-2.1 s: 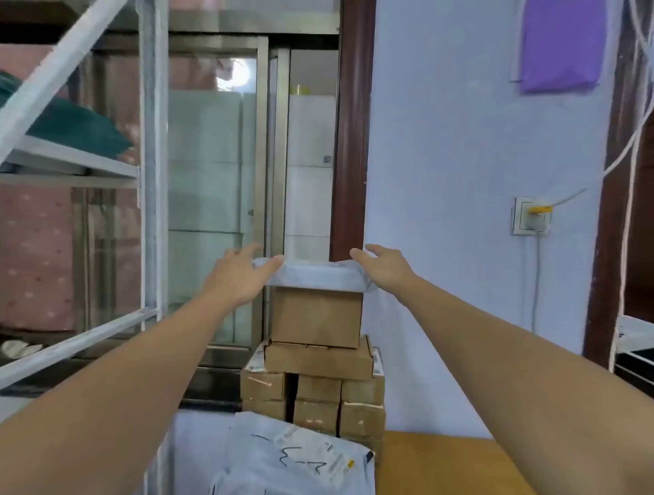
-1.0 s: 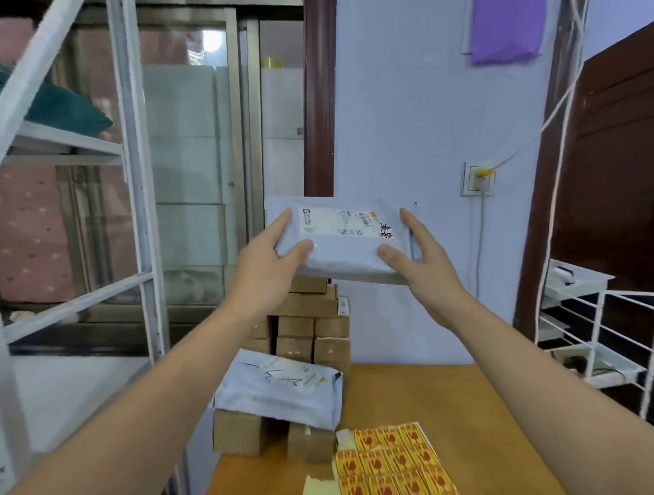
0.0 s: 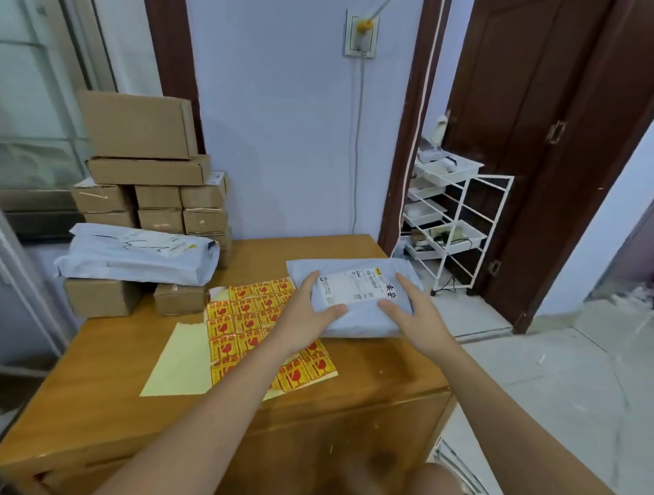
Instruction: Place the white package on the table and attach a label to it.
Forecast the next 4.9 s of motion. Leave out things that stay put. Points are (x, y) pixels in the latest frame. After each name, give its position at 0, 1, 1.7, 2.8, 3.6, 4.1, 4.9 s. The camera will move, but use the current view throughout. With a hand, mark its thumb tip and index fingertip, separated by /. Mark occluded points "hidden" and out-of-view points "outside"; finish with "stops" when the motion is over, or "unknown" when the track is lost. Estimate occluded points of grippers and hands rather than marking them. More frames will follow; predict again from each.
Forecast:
white mailer package with printed label: (356, 295) (359, 304) (366, 304) (366, 304) (366, 304) (362, 300) (366, 305)
yellow and red fragile sticker: hidden hidden (236, 393) (228, 390) (341, 321) (374, 309) (383, 290)
left hand: (347, 303)/(318, 269) (358, 315)/(328, 287) (239, 371)/(242, 354) (206, 373)/(223, 367) (296, 315)/(305, 295) (324, 316)/(347, 306) (357, 274)/(342, 271)
right hand: (381, 299)/(397, 274) (382, 303)/(391, 285) (268, 359)/(263, 336) (240, 372)/(237, 376) (352, 317)/(350, 316) (386, 307)/(384, 302) (394, 292)/(392, 284)

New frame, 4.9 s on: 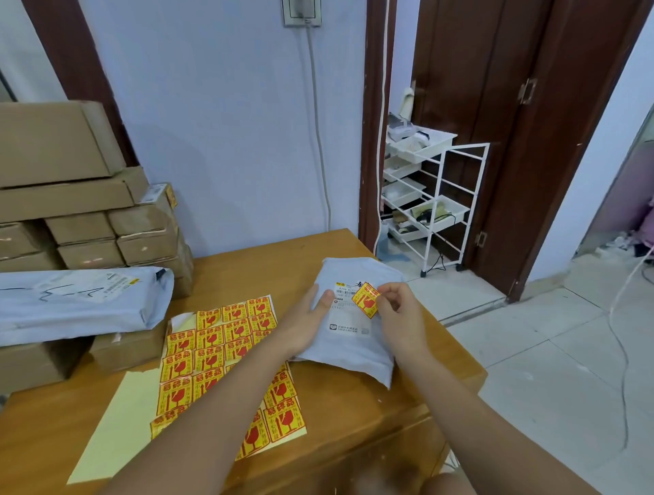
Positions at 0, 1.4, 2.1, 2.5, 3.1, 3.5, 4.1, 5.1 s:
white mailer package with printed label: (349, 320) (350, 349) (340, 350) stops
yellow and red fragile sticker: (367, 299) (316, 287) (306, 300) stops
left hand: (333, 288)/(318, 282) (334, 323)/(311, 298) (331, 329)/(294, 287) (331, 329)/(293, 286) (331, 325)/(305, 291) stops
right hand: (381, 298)/(377, 291) (322, 282)/(321, 275) (312, 296)/(310, 289) (314, 297)/(311, 291) (312, 298)/(314, 289) (307, 289)/(318, 282) (310, 290)/(324, 296) (303, 304)/(315, 288)

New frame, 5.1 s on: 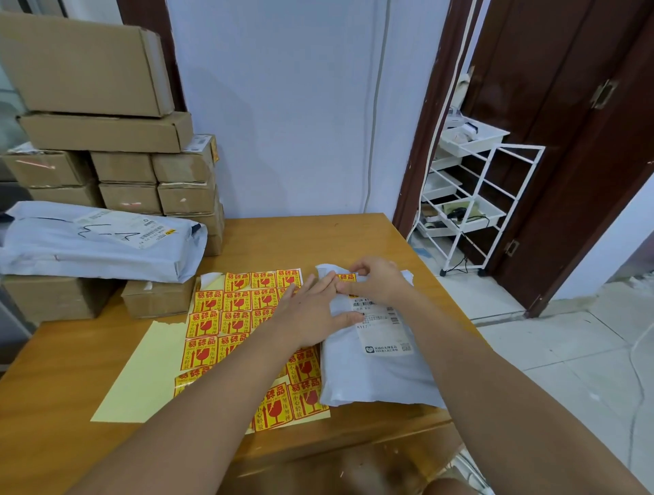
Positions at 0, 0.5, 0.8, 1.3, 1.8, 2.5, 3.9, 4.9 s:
right hand: (337, 284)/(350, 270) (354, 284)/(355, 269) (349, 275)/(360, 265) (352, 266)/(364, 260) (343, 269)/(362, 264) (335, 290)/(361, 263) (331, 267)/(372, 269) (344, 267)/(373, 255)

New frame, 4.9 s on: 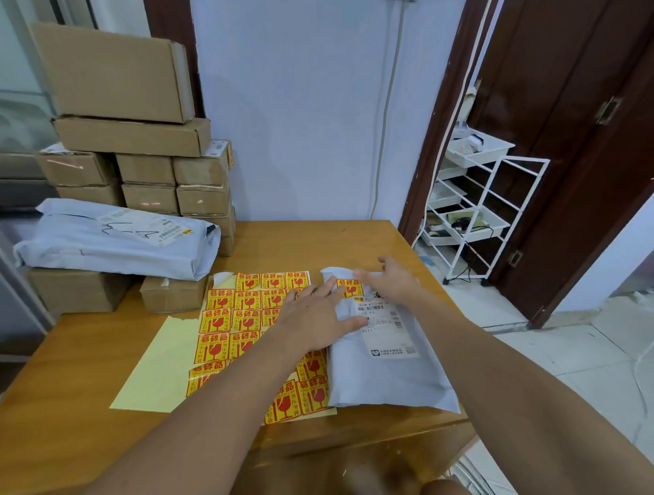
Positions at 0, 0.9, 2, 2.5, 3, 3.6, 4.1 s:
white mailer package with printed label: (385, 340) (385, 340) (385, 340) (385, 340) (381, 338) (383, 325) (379, 237)
yellow and red fragile sticker: (349, 288) (349, 288) (349, 288) (349, 288) (349, 288) (349, 288) (352, 198)
left hand: (367, 317)/(344, 282) (365, 318)/(349, 283) (365, 317)/(355, 287) (364, 317)/(344, 279) (367, 321)/(340, 295) (382, 338)/(346, 288) (382, 241)/(346, 211)
right hand: (352, 271)/(379, 261) (354, 296)/(373, 261) (355, 273)/(368, 265) (356, 294)/(372, 267) (397, 320)/(415, 294) (398, 334)/(417, 302) (385, 244)/(409, 213)

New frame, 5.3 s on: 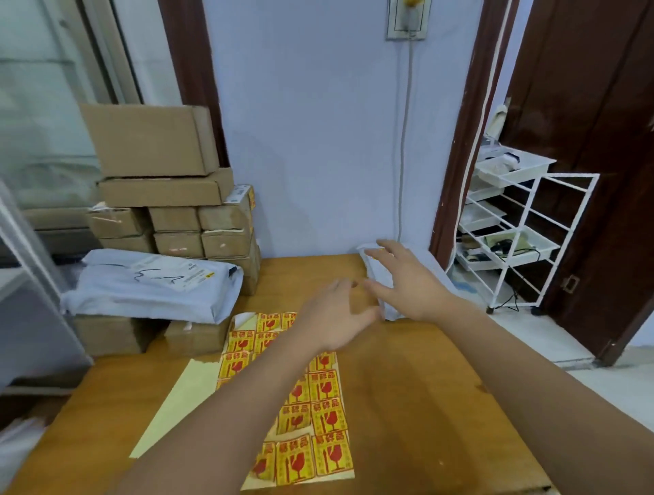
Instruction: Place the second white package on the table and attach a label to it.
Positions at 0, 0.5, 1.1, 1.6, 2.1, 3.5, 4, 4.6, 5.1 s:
white mailer package with black scribble: (156, 287) (156, 287) (139, 284) (141, 278) (154, 278) (415, 379) (427, 382) (397, 384) (391, 385)
left hand: (383, 306)/(361, 282) (138, 308)/(124, 268) (112, 278)/(94, 255) (113, 276)/(95, 249) (122, 277)/(100, 233) (391, 350)/(368, 316) (412, 364)/(403, 328) (400, 417)/(360, 356) (403, 407)/(368, 352)
right hand: (364, 280)/(367, 249) (158, 300)/(179, 261) (141, 292)/(193, 260) (134, 292)/(192, 256) (185, 277)/(235, 234) (455, 377)/(474, 341) (429, 397)/(469, 367) (395, 370)/(419, 325) (395, 392)/(413, 352)

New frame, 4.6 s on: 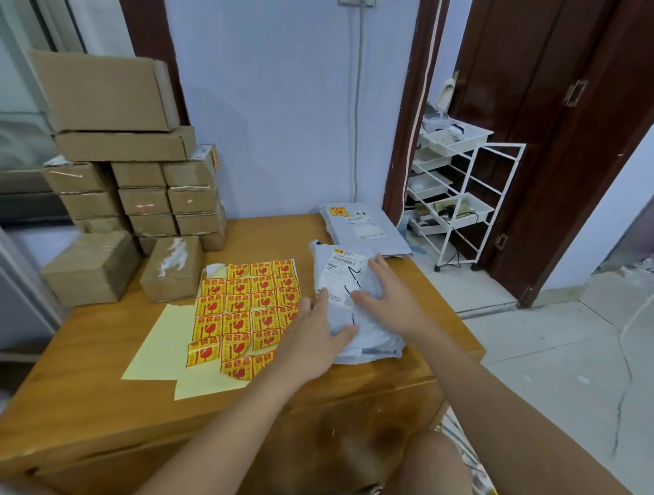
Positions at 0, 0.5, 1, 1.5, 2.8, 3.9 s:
yellow and red fragile sticker: hidden hidden (244, 369) (244, 369) (244, 368) (230, 349)
left hand: (356, 321)/(324, 284) (358, 315)/(331, 282) (274, 315)/(279, 300) (226, 370)/(230, 339) (221, 363)/(226, 360) (205, 338)/(206, 345)
right hand: (352, 292)/(371, 259) (352, 308)/(367, 281) (332, 312)/(336, 281) (238, 363)/(236, 350) (250, 355)/(242, 349) (245, 342)/(240, 333)

